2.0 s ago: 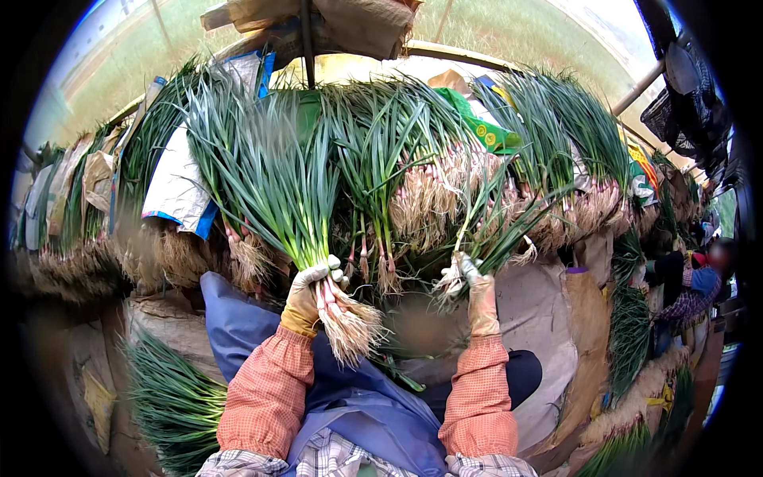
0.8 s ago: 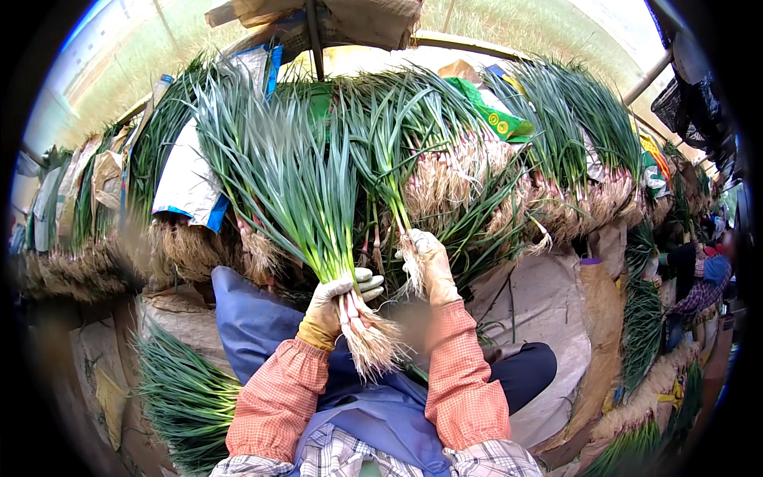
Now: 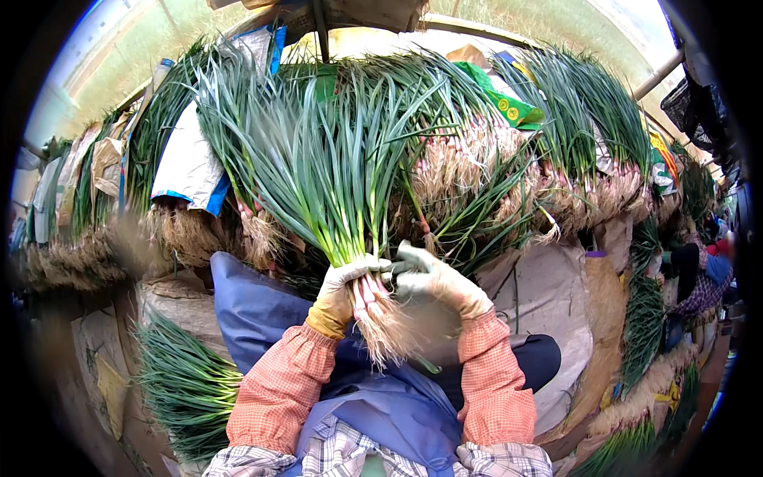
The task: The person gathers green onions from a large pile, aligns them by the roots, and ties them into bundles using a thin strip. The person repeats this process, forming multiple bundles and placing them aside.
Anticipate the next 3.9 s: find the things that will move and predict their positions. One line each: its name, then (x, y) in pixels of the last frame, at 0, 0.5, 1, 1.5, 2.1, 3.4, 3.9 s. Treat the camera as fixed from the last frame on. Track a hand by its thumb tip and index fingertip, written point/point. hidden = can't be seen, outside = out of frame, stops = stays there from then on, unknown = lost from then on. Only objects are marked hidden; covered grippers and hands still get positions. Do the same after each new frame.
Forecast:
left hand: (365, 267)/(379, 261) (347, 275)/(363, 273) (374, 271)/(377, 264) (350, 280)/(369, 264) (360, 275)/(367, 263) (364, 277)/(379, 267) (354, 280)/(367, 261)
right hand: (399, 282)/(398, 253) (391, 238)/(388, 231) (369, 258)/(371, 259) (379, 233)/(380, 230) (371, 262)/(374, 260) (414, 229)/(405, 232) (434, 239)/(428, 236)

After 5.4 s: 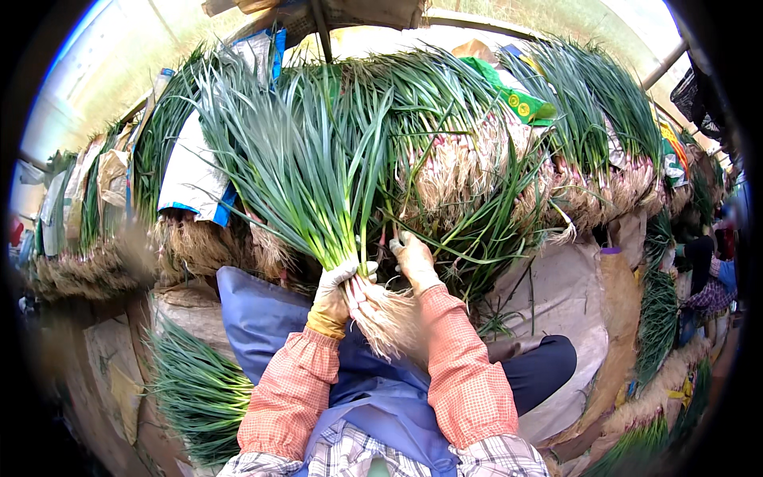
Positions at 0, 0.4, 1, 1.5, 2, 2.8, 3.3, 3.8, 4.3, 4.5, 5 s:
left hand: (351, 267)/(360, 252) (349, 271)/(363, 258) (357, 269)/(363, 258) (342, 281)/(356, 267) (350, 277)/(356, 265) (352, 265)/(362, 257) (361, 262)/(369, 260) (347, 272)/(363, 260) (363, 270)/(365, 262) (366, 269)/(355, 255) (357, 273)/(372, 269)
right hand: (388, 240)/(400, 237) (386, 291)/(378, 279) (368, 244)/(370, 243) (367, 247)/(364, 239) (376, 240)/(367, 228) (368, 244)/(365, 237) (369, 246)/(369, 234) (358, 239)/(355, 239) (366, 251)/(369, 243) (373, 259)/(379, 248) (390, 235)/(390, 231)

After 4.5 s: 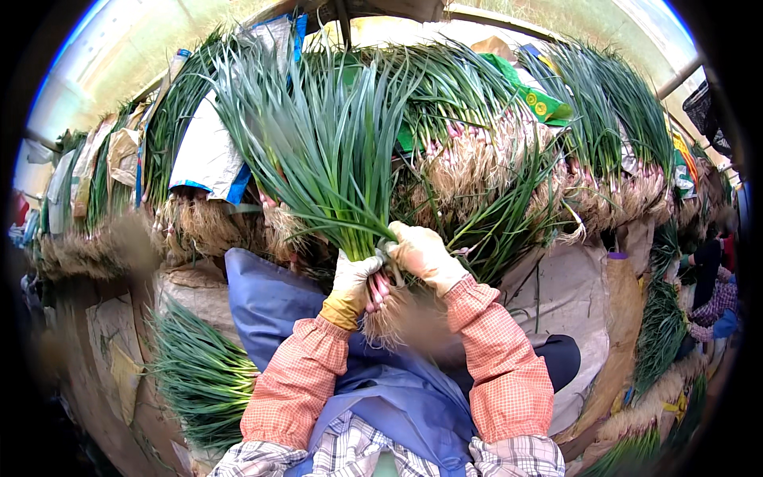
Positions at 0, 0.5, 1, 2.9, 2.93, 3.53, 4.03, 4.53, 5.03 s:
bunch of green onions: (346, 205) (349, 203) (311, 158) (354, 187) (355, 189) (357, 192) (363, 195) (371, 201) (369, 195)
left hand: (380, 256)/(369, 242) (371, 259)/(385, 257) (356, 206)/(360, 180) (377, 241)/(391, 239) (381, 243)/(394, 243) (381, 241)/(395, 245) (398, 241)/(409, 242) stops
right hand: (387, 246)/(394, 237) (405, 224)/(406, 220) (486, 206)/(486, 194) (405, 205)/(411, 192) (402, 208)/(410, 194) (430, 205)/(415, 197) (409, 224)/(422, 212) (414, 215)/(422, 206) (437, 207)/(429, 210)

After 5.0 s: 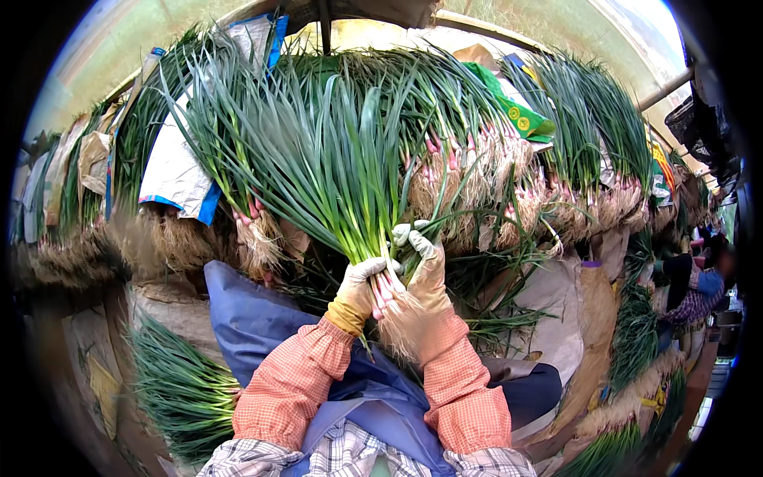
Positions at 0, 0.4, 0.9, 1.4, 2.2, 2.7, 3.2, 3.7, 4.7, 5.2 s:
bunch of green onions: (348, 212) (346, 213) (347, 218) (346, 213) (333, 199) (333, 200) (337, 201) (298, 177) (333, 196) (322, 204)
left hand: (377, 262)/(391, 264) (373, 264)/(388, 265) (374, 270)/(387, 266) (361, 273)/(388, 263) (360, 252)/(380, 246) (363, 257)/(379, 251) (366, 256)/(383, 249) (327, 228)/(349, 197) (346, 252)/(371, 236) (328, 262)/(352, 255)
right hand: (418, 227)/(411, 230) (415, 234)/(415, 226) (413, 231)/(415, 224) (446, 195)/(465, 181) (419, 211)/(406, 205) (397, 200)/(393, 191) (397, 273)/(384, 262) (441, 194)/(453, 182) (396, 205)/(399, 199) (432, 196)/(413, 191)

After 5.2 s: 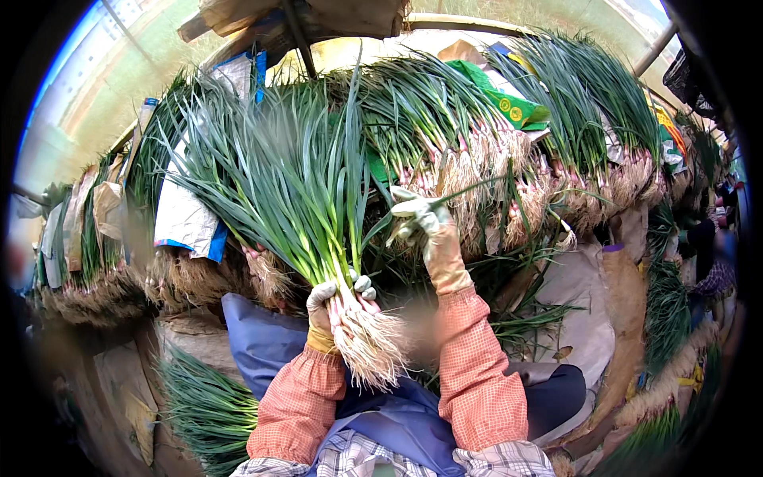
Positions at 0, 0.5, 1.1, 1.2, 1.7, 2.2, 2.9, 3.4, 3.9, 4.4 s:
bunch of green onions: (316, 231) (316, 240) (310, 238) (313, 236) (320, 225) (343, 240) (333, 252) (348, 255) (354, 257) (345, 265)
left hand: (328, 286)/(352, 276) (313, 294)/(337, 280) (317, 292)/(345, 265) (326, 290)/(351, 261) (334, 274)/(363, 249) (359, 291)/(397, 278) (342, 300)/(375, 293) (350, 307)/(396, 292) (365, 310)/(391, 299) (338, 317)/(377, 290)
right hand: (422, 208)/(404, 205) (457, 306)/(452, 294) (438, 242)/(429, 232) (431, 180)/(426, 163) (429, 253)/(427, 239) (405, 311)/(408, 296) (484, 274)/(470, 256) (456, 265)/(467, 252) (437, 263)/(429, 270) (427, 302)/(439, 291)

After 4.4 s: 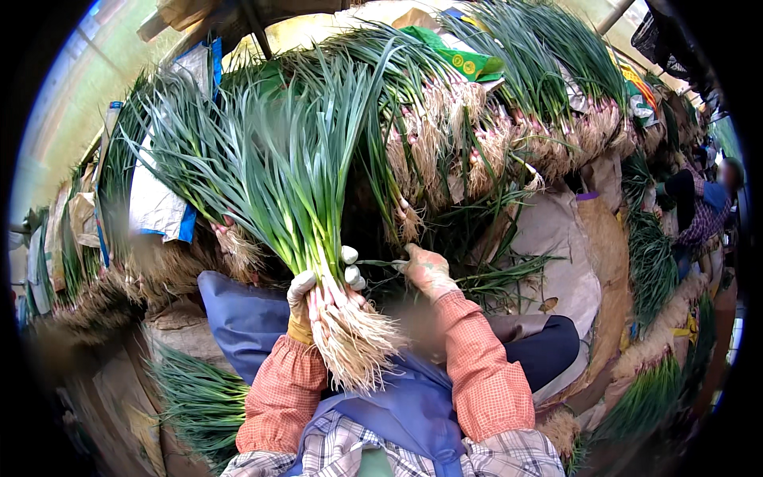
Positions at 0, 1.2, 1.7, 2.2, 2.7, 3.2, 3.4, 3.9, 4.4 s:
bunch of green onions: (304, 222) (301, 228) (292, 231) (292, 223) (313, 206) (304, 215) (308, 211) (306, 215) (298, 221)
left hand: (303, 274)/(339, 244) (314, 273)/(350, 255) (293, 277)/(336, 262) (296, 278)/(346, 257) (313, 251)/(358, 234) (302, 259)/(352, 242) (311, 261)/(356, 245) (321, 265)/(355, 250) (289, 267)/(333, 247)
right hand: (397, 259)/(409, 248) (345, 228)/(357, 224) (348, 265)/(338, 263) (409, 242)/(413, 203) (378, 268)/(372, 261) (365, 216)/(364, 214) (349, 205)/(360, 192) (427, 174)/(407, 173) (382, 283)/(383, 289)

